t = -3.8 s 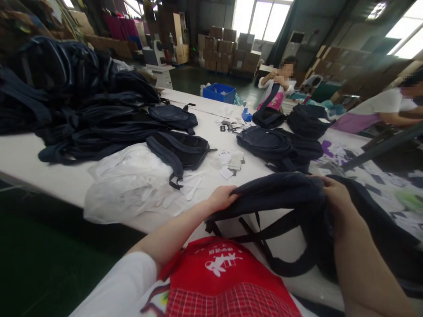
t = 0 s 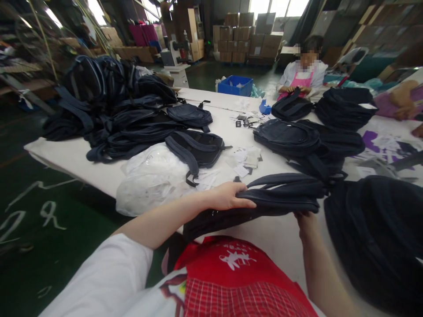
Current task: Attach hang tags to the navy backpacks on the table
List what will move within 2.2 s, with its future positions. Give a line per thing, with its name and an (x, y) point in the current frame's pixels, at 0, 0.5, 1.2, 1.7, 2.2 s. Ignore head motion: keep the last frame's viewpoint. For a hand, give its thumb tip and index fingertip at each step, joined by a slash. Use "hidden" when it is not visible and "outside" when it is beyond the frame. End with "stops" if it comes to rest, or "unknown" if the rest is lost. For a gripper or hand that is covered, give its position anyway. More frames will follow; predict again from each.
navy backpack: (258, 199) (237, 208) (238, 210) (239, 212) (234, 212)
left hand: (254, 206)/(246, 202) (253, 190)/(245, 200) (255, 191)/(247, 201) (250, 195)/(241, 204) (225, 179)/(221, 190)
right hand: (294, 205)/(295, 202) (243, 211)/(239, 203) (244, 208)/(242, 209) (291, 191)/(290, 195) (252, 229)/(259, 230)

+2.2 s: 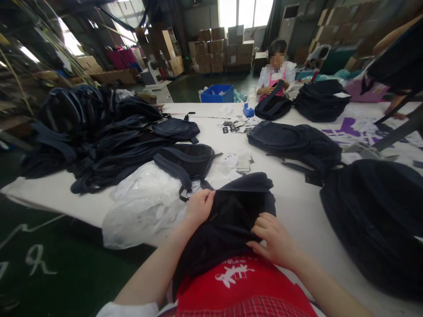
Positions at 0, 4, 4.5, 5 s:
navy backpack: (228, 225) (223, 226) (213, 219) (207, 217)
left hand: (214, 191)/(212, 203) (208, 214)/(216, 200) (197, 203)/(200, 195) (185, 211)/(187, 205)

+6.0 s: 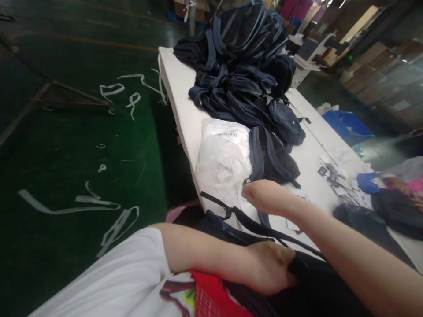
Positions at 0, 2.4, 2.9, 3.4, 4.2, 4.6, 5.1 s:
navy backpack: hidden outside (286, 312) (286, 292) outside outside outside

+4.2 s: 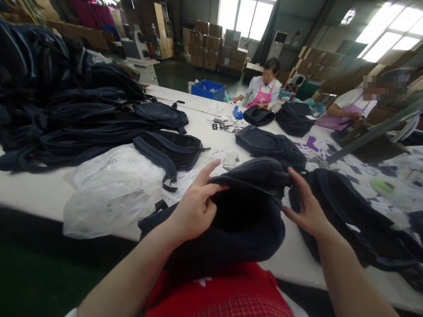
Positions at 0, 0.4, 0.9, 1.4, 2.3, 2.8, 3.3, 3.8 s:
navy backpack: (231, 216) (241, 205) (231, 207) (225, 215) (233, 210) (213, 202) (214, 195) (271, 188)
left hand: (205, 202)/(229, 191) (204, 193)/(215, 186) (225, 192)/(216, 193) (209, 188)/(203, 196) (167, 199)/(162, 207) (166, 210)/(164, 218) unknown
right hand: (285, 205)/(293, 173) (271, 183)/(270, 180) (241, 181)/(244, 174) (238, 197)/(233, 176) (254, 182)/(251, 170) (269, 225)/(252, 199) (240, 215)/(240, 208) (291, 195)/(294, 200)

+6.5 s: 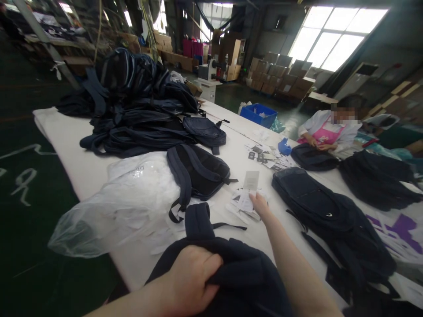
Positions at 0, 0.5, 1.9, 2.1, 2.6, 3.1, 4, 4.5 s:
black hang tags with string: (249, 213) (264, 278) outside outside outside outside hidden hidden
left hand: (212, 282)/(216, 278) outside outside outside outside outside outside outside

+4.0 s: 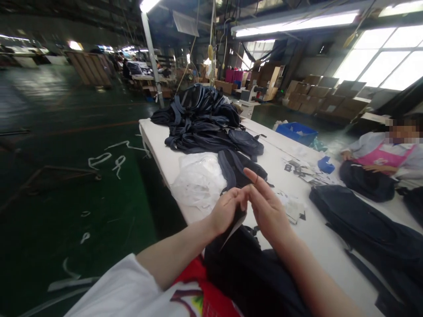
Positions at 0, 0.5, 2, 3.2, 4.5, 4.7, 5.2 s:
navy backpack: (248, 277) (248, 277) (248, 277) (287, 269) (281, 277) (281, 281) (277, 275)
black hang tags with string: (234, 225) (220, 214) (211, 245) (244, 273) (251, 289) (250, 293) (250, 286)
left hand: (247, 192)/(246, 204) (237, 187)/(243, 211) (245, 218)/(243, 227) (272, 246)/(275, 254) (274, 256)/(270, 258) (274, 258)/(268, 258) (276, 256)/(278, 254)
right hand: (249, 189)/(245, 172) (251, 194)/(247, 180) (255, 201)/(255, 206) (286, 220)/(279, 227) (276, 241)/(283, 250) (276, 243)/(285, 251) (274, 228)/(278, 236)

